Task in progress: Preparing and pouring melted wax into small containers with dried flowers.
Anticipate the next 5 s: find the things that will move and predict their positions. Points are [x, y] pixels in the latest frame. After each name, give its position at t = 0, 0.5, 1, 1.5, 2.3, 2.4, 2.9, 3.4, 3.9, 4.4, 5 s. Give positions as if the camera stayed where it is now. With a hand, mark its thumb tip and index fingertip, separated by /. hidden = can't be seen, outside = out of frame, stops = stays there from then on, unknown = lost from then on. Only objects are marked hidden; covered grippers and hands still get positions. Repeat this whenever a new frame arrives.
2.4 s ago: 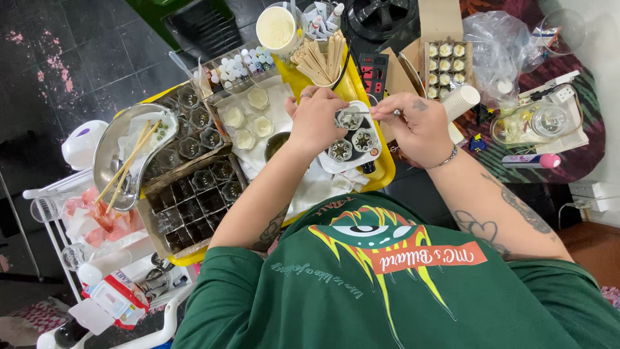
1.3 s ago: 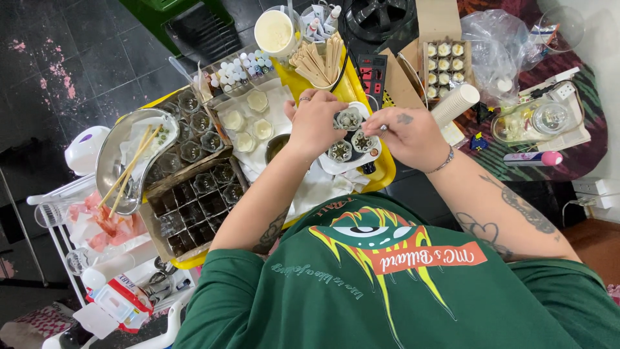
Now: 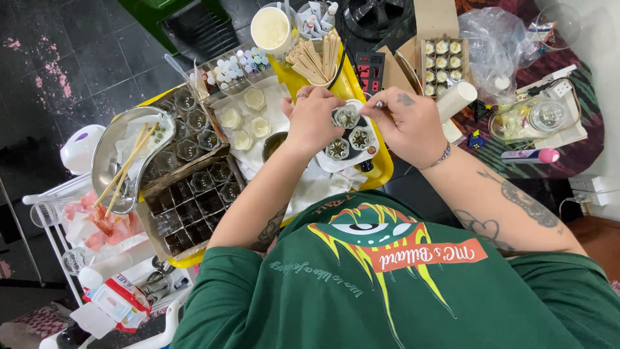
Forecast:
thin metal stirring tool: [364, 111] [357, 107] [418, 114] [383, 130] [383, 132] [384, 129] [386, 131] [386, 138] [376, 142] [379, 140] [372, 147]
left hand: [338, 135]/[342, 107] [338, 134]/[342, 107] [347, 137]/[343, 98] [355, 157]/[359, 134] [350, 156]/[355, 136] [350, 158]/[355, 135] [348, 157]/[355, 136] [346, 156]/[355, 135] [347, 155]/[355, 135] [350, 156]/[358, 133] [354, 155]/[359, 133]
right hand: [366, 110]/[373, 105] [357, 109]/[368, 105] [418, 109]/[423, 109] [397, 129]/[392, 127] [393, 132]/[394, 130] [395, 129]/[397, 126] [398, 128]/[401, 126] [398, 139]/[400, 136] [383, 144]/[388, 141] [389, 142]/[392, 138] [384, 151]/[374, 148]

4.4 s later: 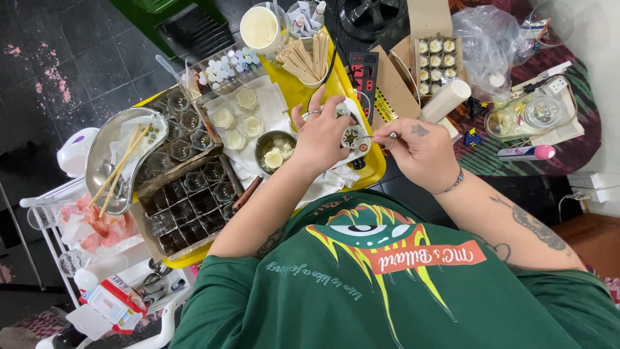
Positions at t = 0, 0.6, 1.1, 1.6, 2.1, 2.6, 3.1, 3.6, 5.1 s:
thin metal stirring tool: [370, 137] [363, 144] [363, 146] [359, 154] [365, 145] [367, 144] [364, 146] [372, 139] [375, 149]
right hand: [380, 138]/[383, 134] [375, 147]/[365, 145] [379, 146]/[365, 145] [371, 154]/[364, 161] [383, 144]/[369, 147] [384, 142]/[372, 142] [382, 149]/[368, 147] [388, 139]/[382, 139] [389, 152]/[387, 151]

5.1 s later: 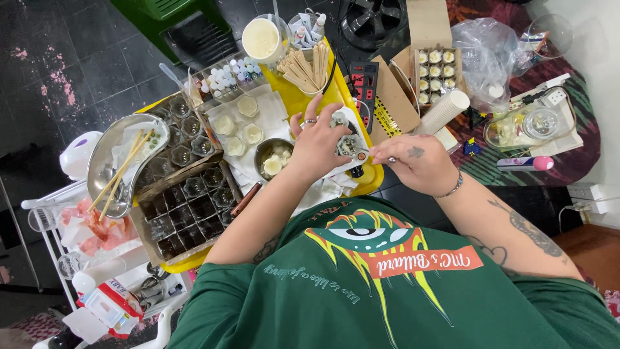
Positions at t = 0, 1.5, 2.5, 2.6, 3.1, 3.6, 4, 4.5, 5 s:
thin metal stirring tool: [370, 154] [371, 140] [360, 146] [358, 150] [367, 148] [373, 142] [365, 137] [359, 150] [365, 144]
right hand: [383, 158]/[382, 157] [387, 141]/[385, 139] [362, 148]/[368, 145] [358, 155]/[362, 151] [376, 149]/[373, 145] [390, 141]/[383, 139] [373, 137]/[370, 132] [369, 153]/[360, 149] [376, 143]/[367, 140]

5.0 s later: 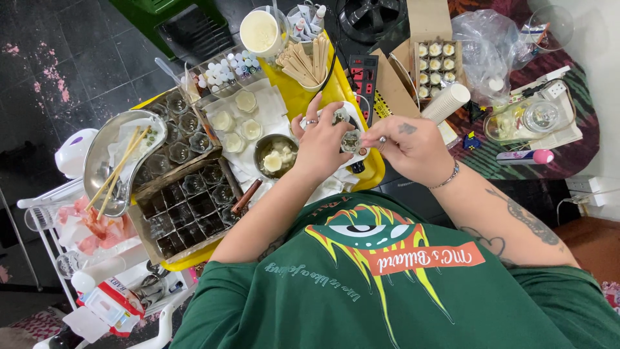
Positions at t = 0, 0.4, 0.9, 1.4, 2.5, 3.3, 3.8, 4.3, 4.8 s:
thin metal stirring tool: [365, 141] [371, 147] [380, 136] [356, 147] [353, 135] [353, 140] [353, 141] stops
small faceted glass cup: hidden hidden [316, 125] [316, 125] [316, 125] [316, 125] [314, 123] [301, 128] [306, 187]
left hand: [349, 160]/[350, 136] [347, 163]/[350, 132] [330, 171]/[311, 142] [329, 164]/[325, 138] [308, 154]/[300, 119] [310, 143]/[308, 115] [310, 142]/[310, 115] [302, 145]/[296, 121] [312, 199]/[298, 178]
right hand: [377, 139]/[368, 137] [383, 149]/[375, 147] [393, 135]/[390, 132] [359, 148]/[355, 147] [351, 138]/[353, 133] [353, 141]/[354, 138] [354, 143]/[355, 139] [356, 142]/[358, 140] [360, 142]/[358, 141]

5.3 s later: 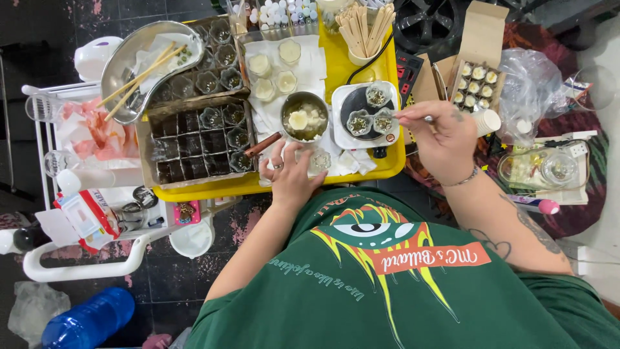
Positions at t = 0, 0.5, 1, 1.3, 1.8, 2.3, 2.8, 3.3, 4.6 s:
thin metal stirring tool: [403, 118] [347, 147] [325, 141] [324, 142] [324, 139] [325, 137] [330, 139] [328, 148] [322, 164]
small faceted glass cup: [318, 161] [312, 150] [305, 149] [307, 147] [309, 148] [310, 148] [310, 147] [316, 148] [316, 153]
left hand: [324, 173]/[311, 153] [317, 166]/[305, 143] [312, 161]/[300, 137] [312, 160]/[301, 139] [305, 164]/[302, 143] [307, 163]/[302, 142] [311, 159]/[300, 139] [319, 156]/[299, 140] [314, 168]/[311, 143]
right hand: [408, 117]/[411, 115] [358, 149]/[359, 147] [340, 142]/[334, 139] [340, 145]/[331, 141] [334, 141]/[329, 138] [336, 139]/[330, 135] [349, 145]/[342, 143] [334, 150]/[339, 148] [326, 171]/[327, 168]

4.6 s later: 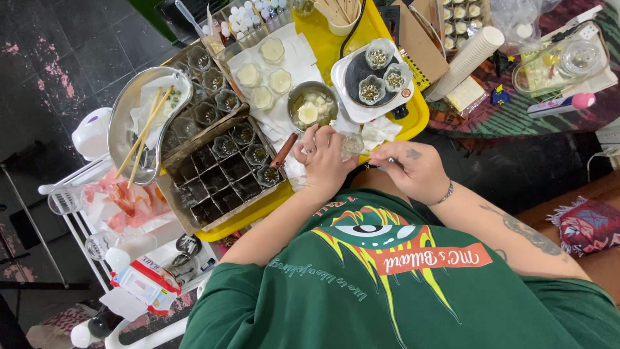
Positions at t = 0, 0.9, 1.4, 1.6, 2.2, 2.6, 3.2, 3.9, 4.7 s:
thin metal stirring tool: [371, 156] [388, 165] [385, 155] [386, 152] [386, 130] [352, 98] [353, 96] [362, 97] [353, 111]
small faceted glass cup: [351, 145] [356, 147] [352, 147] [351, 145] [336, 142] [301, 113] hidden hidden [277, 102]
left hand: [355, 160]/[343, 138] [355, 159]/[349, 137] [355, 158]/[346, 136] [356, 155]/[343, 134] [345, 150]/[332, 126] [310, 132]/[294, 108] [302, 128]/[297, 104] [295, 131]/[292, 115] [294, 119]/[270, 100]
right hand: [377, 161]/[379, 157] [402, 170]/[403, 169] [399, 160]/[404, 158] [402, 155]/[408, 153] [410, 127]/[419, 124] [370, 95]/[380, 89] [361, 92]/[371, 88] [375, 92]/[387, 89] [371, 112]/[378, 111]

